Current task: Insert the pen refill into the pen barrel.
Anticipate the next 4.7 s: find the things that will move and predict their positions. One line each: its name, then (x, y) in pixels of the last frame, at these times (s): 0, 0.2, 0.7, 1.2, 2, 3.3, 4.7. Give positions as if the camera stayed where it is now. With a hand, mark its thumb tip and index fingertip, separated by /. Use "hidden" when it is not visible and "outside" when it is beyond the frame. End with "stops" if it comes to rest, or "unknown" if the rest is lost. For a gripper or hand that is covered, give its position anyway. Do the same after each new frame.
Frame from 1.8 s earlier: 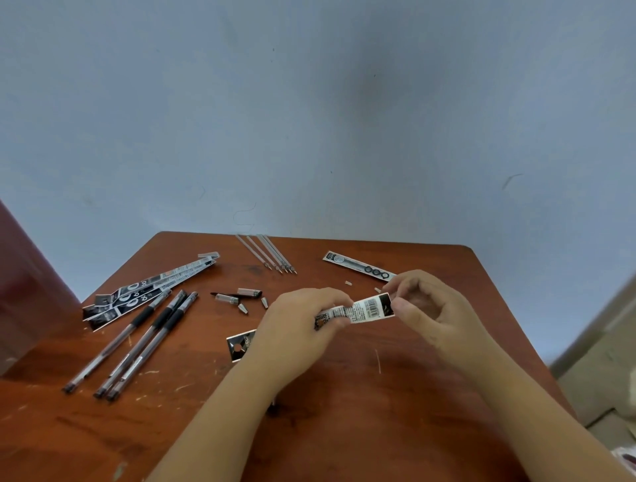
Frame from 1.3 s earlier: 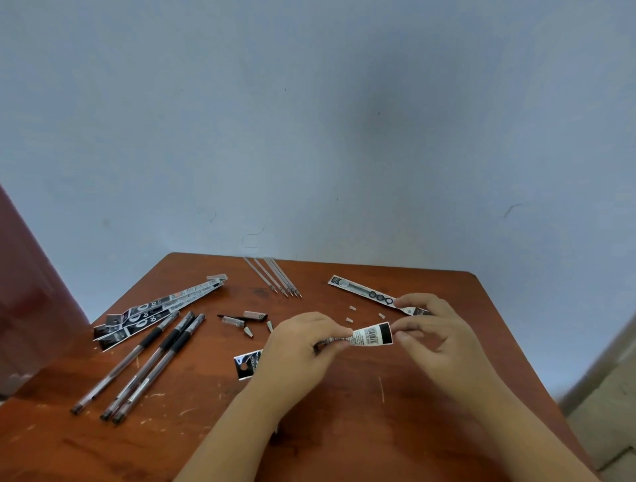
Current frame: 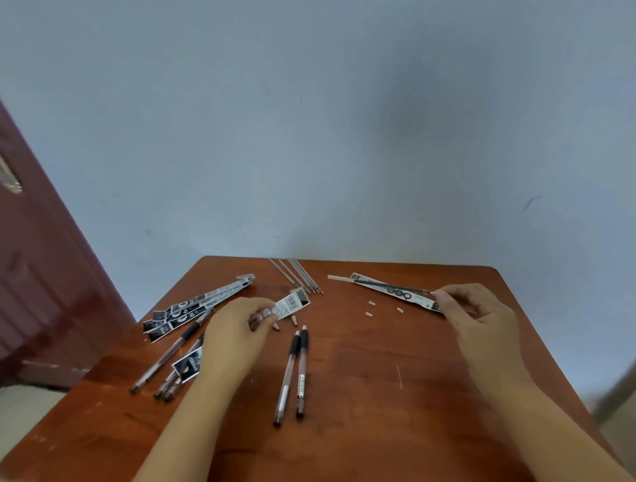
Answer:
black-and-white refill wrapper: (241, 333) (193, 354) (183, 308) (197, 301) stops
black ink refill: (383, 285) (344, 321) (293, 316) (287, 325) (324, 320) (287, 328) (248, 314)
clear pen barrel with black grip: (302, 372) (302, 372) (302, 372) (302, 372) (302, 372) (302, 372) (315, 372)
tiny white refill tip protector: hidden (392, 321) (330, 310) (322, 317) (366, 325) (396, 312) (370, 312)
left hand: (273, 310)/(275, 298) (225, 327)/(225, 312) (190, 296)/(204, 284) (211, 283)/(221, 276) (335, 332)/(349, 330) (302, 322)/(310, 314) (256, 293)/(257, 277)
right hand: (432, 292)/(431, 297) (390, 318)/(389, 323) (337, 305)/(331, 302) (332, 318)/(326, 313) (370, 327)/(365, 328) (401, 325)/(401, 321) (298, 357)/(311, 356)

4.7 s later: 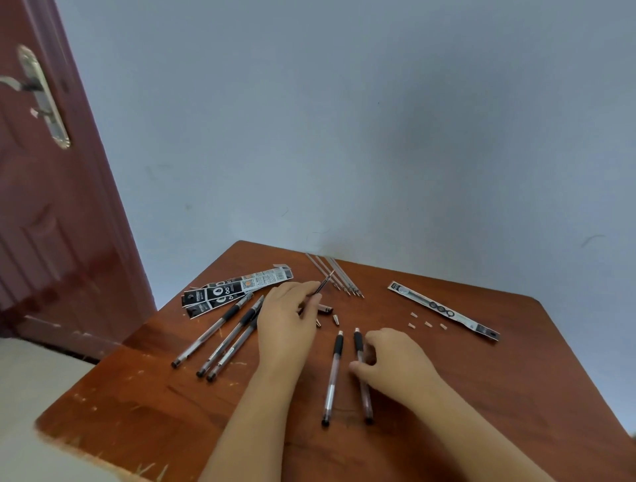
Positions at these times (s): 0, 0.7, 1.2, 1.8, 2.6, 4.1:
black ink refill: (303, 306) (338, 309) (339, 310) (342, 305) (368, 310) hidden
clear pen barrel with black grip: (363, 376) (419, 350) (422, 353) (426, 351) (432, 345) (260, 305)
left hand: (314, 287)/(315, 271) (317, 292)/(315, 289) (319, 293)/(317, 290) (320, 289)/(318, 287) (350, 299)/(354, 295) (286, 284)/(292, 265)
right hand: (345, 358)/(363, 359) (407, 358)/(398, 343) (411, 351)/(404, 339) (416, 348)/(407, 335) (419, 350)/(411, 333) (380, 361)/(382, 327)

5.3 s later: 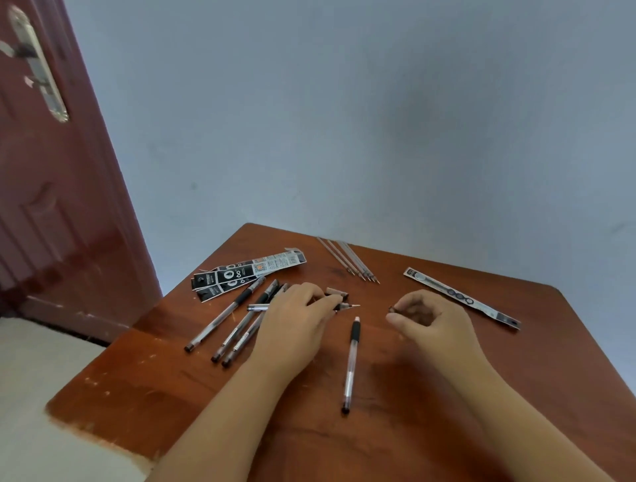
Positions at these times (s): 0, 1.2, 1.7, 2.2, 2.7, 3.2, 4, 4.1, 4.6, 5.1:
clear pen barrel with black grip: (298, 307) (330, 332) (332, 332) (333, 332) (332, 333) (286, 311) (297, 316) (305, 320) (334, 334) (339, 348)
silver pen nose cone: (392, 311) (381, 339) (382, 338) (387, 341) (386, 338) (339, 297) (349, 302) (358, 307) hidden hidden
clear pen cap with black clip: (337, 293) (337, 293) (337, 293) (337, 293) (337, 293) (337, 293) (376, 309) (384, 322) (386, 338) (384, 354)
left hand: (325, 318)/(335, 301) (361, 335)/(361, 326) (365, 336)/(365, 327) (365, 338)/(367, 329) (367, 335)/(365, 329) (321, 312)/(323, 305) (334, 308)/(339, 299) (342, 321)/(343, 315) (359, 336)/(357, 329) (366, 362)/(364, 350)
right hand: (381, 317)/(388, 314) (382, 336)/(372, 336) (378, 335)/(373, 339) (382, 333)/(384, 353) (389, 330)/(375, 340) (376, 300)/(366, 293) (373, 316)/(369, 298) (383, 333)/(381, 322) (395, 336)/(386, 336) (388, 358)/(382, 352)

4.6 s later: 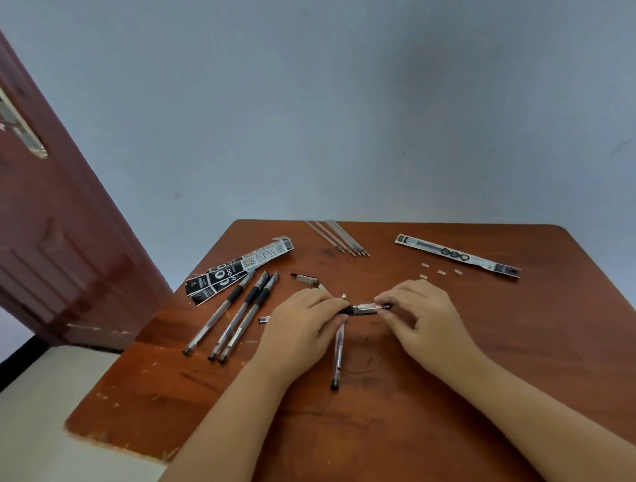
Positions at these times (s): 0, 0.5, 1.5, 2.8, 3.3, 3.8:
black-and-white refill wrapper: (456, 255) (456, 255) (456, 255) (468, 252) (411, 268) (426, 345)
clear pen barrel with black grip: (313, 315) (320, 328) (252, 329) stops
clear pen cap with black clip: (371, 309) (371, 326) (280, 287) (275, 287) stops
left hand: (344, 312)/(345, 305) (355, 336)/(354, 325) (270, 288)/(267, 283) (332, 308)/(320, 277) (390, 231)/(402, 227) (458, 314)/(454, 305)
right hand: (377, 307)/(372, 307) (374, 329)/(369, 324) (360, 318)/(361, 285) (494, 250)/(493, 257) (435, 291)/(428, 294) (483, 282)/(471, 271)

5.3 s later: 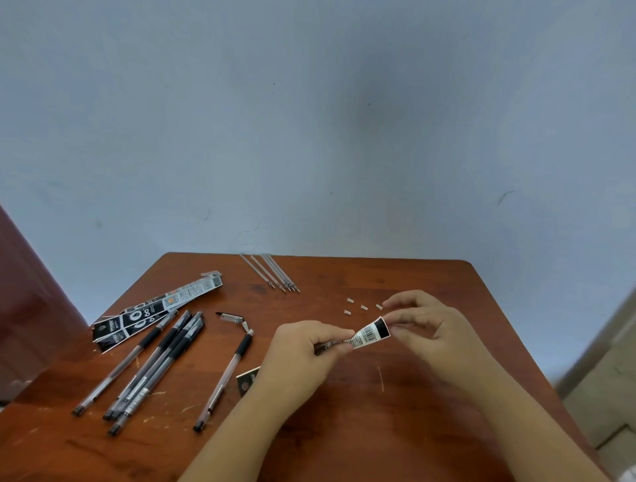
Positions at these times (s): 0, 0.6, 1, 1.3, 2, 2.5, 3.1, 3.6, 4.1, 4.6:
black-and-white refill wrapper: (313, 354) (308, 351) (287, 341) (256, 334) (118, 365) (160, 303) stops
black ink refill: hidden hidden (346, 333) (371, 301) (299, 325) (262, 317) (253, 343) (234, 352) (216, 338) (210, 328)
tiny white refill tip protector: hidden hidden (387, 330) (410, 302) (350, 336) (306, 321) (299, 339) (283, 354) (354, 312) (359, 312)
left hand: (350, 336)/(359, 320) (345, 339)/(355, 322) (324, 328)/(331, 306) (290, 306)/(293, 286) (144, 341)/(148, 322) (183, 284)/(191, 268) (284, 347)/(292, 344) (269, 347)/(281, 342) (241, 329)/(252, 320) (233, 322)/(238, 312)
right hand: (383, 328)/(370, 328) (372, 340)/(365, 336) (385, 336)/(384, 339) (414, 311)/(412, 309) (352, 341)/(350, 343) (307, 324)/(302, 330) (297, 338)/(297, 345) (283, 348)/(290, 358) (354, 311)/(353, 310) (356, 304)/(358, 298)

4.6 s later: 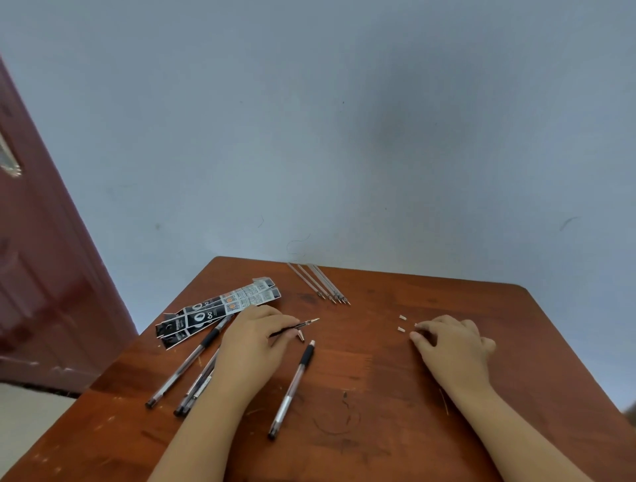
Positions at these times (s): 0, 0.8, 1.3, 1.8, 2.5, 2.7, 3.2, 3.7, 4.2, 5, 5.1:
black ink refill: (272, 334) (243, 317) (281, 329) (274, 321) (279, 319) (282, 320) (317, 332) hidden hidden hidden hidden
clear pen barrel with black grip: (292, 390) (328, 388) (370, 369) (364, 375) (371, 369) (370, 367) (366, 367) (337, 353) (210, 335) (279, 364) (284, 370)
silver pen nose cone: (300, 335) (300, 335) (300, 335) (300, 335) (300, 335) (300, 335) (300, 335) (300, 335) (300, 335) (373, 332) (366, 335)
left hand: (294, 330)/(299, 320) (252, 302)/(255, 287) (268, 302)/(254, 280) (251, 299)/(232, 283) (257, 302)/(240, 292) (256, 302)/(237, 295) (305, 317)/(288, 309) (305, 321)/(310, 321) (218, 287)/(228, 280) (315, 349)/(328, 337) (321, 355)/(337, 339)
right hand: (412, 322)/(412, 316) (303, 353)/(309, 336) (345, 362)/(335, 349) (337, 369)/(326, 355) (345, 360)/(336, 347) (344, 359)/(334, 345) (341, 354)/(338, 346) (340, 347)/(334, 344) (294, 325)/(303, 312) (369, 341)/(368, 340) (363, 338)/(360, 338)

